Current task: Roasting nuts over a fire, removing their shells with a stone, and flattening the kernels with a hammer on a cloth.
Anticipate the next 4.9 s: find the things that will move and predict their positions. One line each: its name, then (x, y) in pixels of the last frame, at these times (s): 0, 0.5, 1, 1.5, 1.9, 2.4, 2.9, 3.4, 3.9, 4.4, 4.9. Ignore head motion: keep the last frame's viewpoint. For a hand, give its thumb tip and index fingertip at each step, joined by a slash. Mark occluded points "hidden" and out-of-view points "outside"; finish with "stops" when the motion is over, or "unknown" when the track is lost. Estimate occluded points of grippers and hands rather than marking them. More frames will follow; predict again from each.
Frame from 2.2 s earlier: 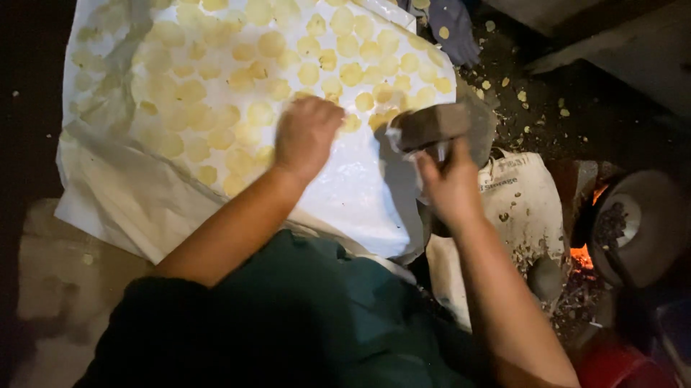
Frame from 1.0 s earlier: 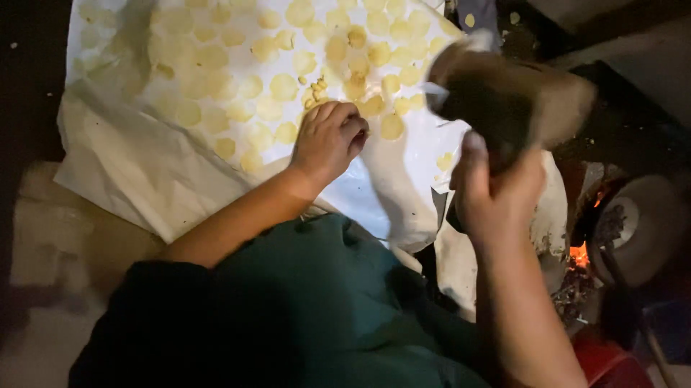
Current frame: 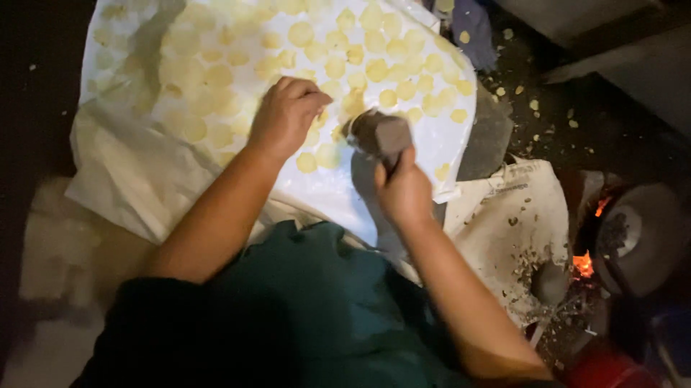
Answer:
hammer with dark handle: (384, 142) (431, 183) (630, 155) (463, 137) (497, 116) (555, 127) (466, 114) (454, 139) (449, 170) (415, 173) (457, 138)
left hand: (314, 107)/(320, 97) (324, 104)/(331, 84) (418, 130)/(435, 100) (314, 83)/(309, 63) (317, 95)/(309, 88) (390, 130)/(393, 121) (265, 116)/(276, 101) (295, 109)/(306, 97) (372, 151)/(385, 142) (320, 118)/(332, 97) (323, 124)/(317, 114)
right hand: (375, 161)/(399, 147) (422, 200)/(448, 186) (543, 151)/(581, 136) (445, 150)/(472, 141) (462, 137)/(479, 130) (482, 146)/(488, 144) (432, 146)/(451, 143) (428, 159)/(448, 151) (438, 190)/(457, 180) (408, 184)/(434, 175) (428, 163)/(445, 159)

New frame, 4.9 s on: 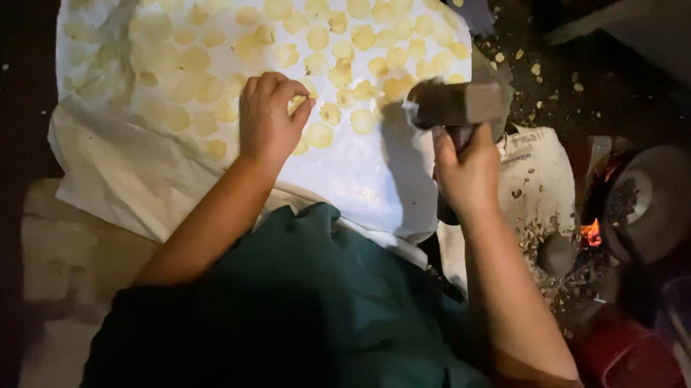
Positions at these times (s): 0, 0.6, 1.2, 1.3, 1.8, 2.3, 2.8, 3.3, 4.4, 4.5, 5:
hammer with dark handle: (457, 113) (530, 118) (427, 140) (397, 150) (461, 164) (388, 138) (361, 147) (367, 175) (362, 158) stops
metal ladle with long wooden handle: (633, 253) (633, 253) (633, 253) (633, 253) (633, 253) (633, 253) (633, 253) (633, 253) (633, 253) (633, 253) outside
left hand: (310, 107)/(303, 98) (366, 140)/(364, 131) (300, 101)/(295, 92) (304, 107)/(301, 99) (339, 154)/(339, 146) (317, 117)/(299, 75) (316, 116)/(303, 72) (313, 88)/(298, 43) (537, 277)/(567, 260) (539, 285)/(562, 257) (546, 281)/(561, 245)
right hand: (426, 142)/(444, 137) (452, 145)/(457, 143) (403, 161)/(423, 151) (394, 165)/(415, 157) (387, 176)/(406, 163) (375, 170)/(400, 155) (359, 171)/(386, 154) (364, 195)/(388, 179) (587, 333)/(592, 332) (646, 349)/(656, 351) (682, 379)/(666, 363)

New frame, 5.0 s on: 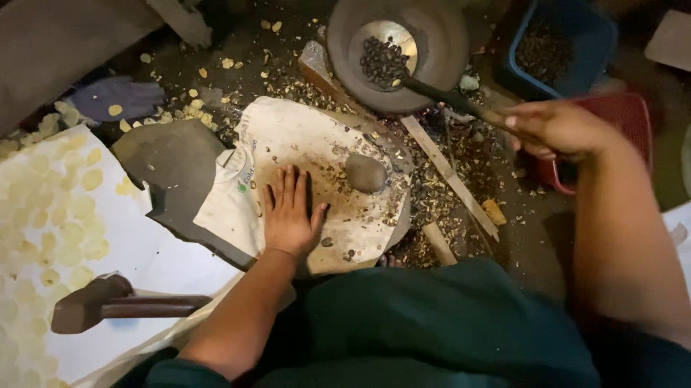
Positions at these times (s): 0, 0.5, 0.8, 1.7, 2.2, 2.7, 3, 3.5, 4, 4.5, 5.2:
round grey stone: (365, 172) (365, 172) (365, 172) (365, 172) (365, 172) (359, 175) (352, 191) (336, 197) (331, 199) (326, 193) (320, 218)
handful of nuts: hidden hidden hidden (378, 41) (309, 205) (305, 209) (297, 212) (293, 208) (290, 213) (288, 220) (284, 223)
left hand: (325, 204)/(301, 169) (320, 204)/(299, 173) (321, 206)/(300, 174) (324, 229)/(314, 193) (273, 197)/(287, 182) (304, 219)/(304, 208) (302, 219)/(300, 213) (290, 219)/(286, 206) (291, 221)/(284, 212) (292, 226)/(285, 215) (283, 227)/(275, 215)
right hand: (507, 132)/(500, 124) (502, 130)/(488, 125) (506, 132)/(494, 127) (358, 55)/(368, 37) (338, 86)/(337, 91) (342, 202)/(345, 164) (336, 211)/(340, 181) (319, 220)/(317, 192) (319, 219)/(324, 189) (311, 220)/(315, 191) (314, 231)/(310, 203)

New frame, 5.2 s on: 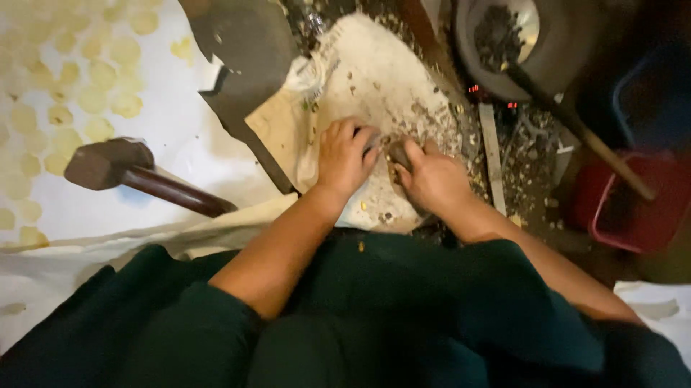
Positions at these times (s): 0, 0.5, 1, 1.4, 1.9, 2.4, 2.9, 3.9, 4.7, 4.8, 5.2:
round grey stone: (401, 156) (409, 127) (419, 138) (393, 127) (401, 121) (393, 121) (407, 97) stops
flat pale strip of firewood: (492, 157) (492, 157) (492, 157) (492, 157) (492, 157) (492, 157) (492, 157) (523, 146) (559, 174) stops
handful of nuts: (369, 145) (369, 137) (378, 136) (391, 156) stops
left hand: (376, 147)/(375, 132) (372, 148)/(370, 134) (380, 139)/(377, 130) (363, 137)/(370, 117) (371, 136)/(367, 120) (358, 144)/(362, 129) (351, 143)/(364, 121) (360, 139)/(367, 120) (365, 137)/(360, 116) (365, 134)/(359, 114) (359, 131)/(357, 113)
right hand: (404, 164)/(413, 135) (404, 142)/(416, 110) (411, 156)/(422, 125) (395, 142)/(399, 107) (397, 136)/(404, 107) (393, 131)/(405, 100) (395, 180)/(389, 168) (500, 166)/(516, 157) (492, 154)/(494, 142) (499, 143)/(502, 129) (414, 151)/(414, 145)

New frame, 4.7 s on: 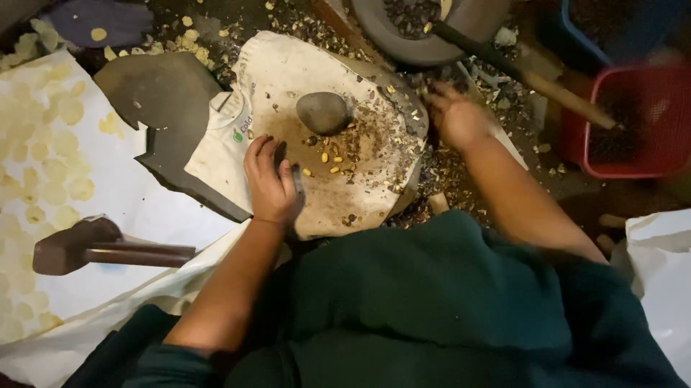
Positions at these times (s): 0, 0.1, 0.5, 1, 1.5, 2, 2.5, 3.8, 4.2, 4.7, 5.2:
hammer with dark handle: (91, 249) (91, 249) (91, 249) (91, 249) (91, 249) (91, 249) (91, 249) (100, 140) (71, 126) (77, 131) (13, 127)
handful of nuts: (329, 162) (329, 162) (327, 160) (327, 157) (316, 147) (350, 140) (295, 155) hidden hidden (34, 227) hidden
left hand: (287, 159)/(277, 141) (286, 157)/(276, 139) (280, 156)/(273, 139) (304, 171)/(303, 163) (297, 151)/(301, 145) (292, 151)/(293, 137) (271, 128)/(291, 130) (38, 185)/(25, 171) (27, 194)/outside (20, 240)/(2, 238) (55, 207)/(40, 202)
right hand: (442, 125)/(441, 112) (439, 114)/(438, 99) (343, 155)/(342, 150) (340, 175)/(334, 161) (328, 160)/(325, 154) (338, 156)/(340, 145) (314, 137)/(307, 113) (92, 176)/(101, 148) (65, 141)/(67, 115) (54, 149)/(46, 111) (13, 174)/(23, 142)

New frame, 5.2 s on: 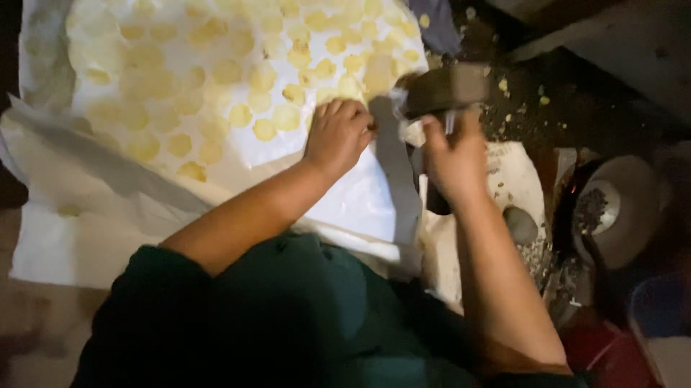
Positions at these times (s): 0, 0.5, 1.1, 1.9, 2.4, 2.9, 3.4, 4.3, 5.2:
hammer with dark handle: (443, 101) (416, 125) (408, 127) (385, 152) (383, 147) (399, 124) (371, 140) (365, 149) (399, 157)
left hand: (371, 138)/(371, 127) (303, 110)/(308, 94) (326, 130)/(338, 118) (313, 113)/(313, 87) (314, 106)/(314, 96) (333, 144)/(335, 136) (318, 137)/(322, 126) (317, 140)/(320, 132) (346, 102)/(357, 100)
right hand: (427, 126)/(444, 118) (405, 144)/(426, 139) (392, 144)/(415, 132) (376, 165)/(400, 146) (379, 153)/(400, 143) (388, 148)/(404, 152) (368, 159)/(387, 147) (362, 167)/(381, 158) (530, 276)/(529, 261)

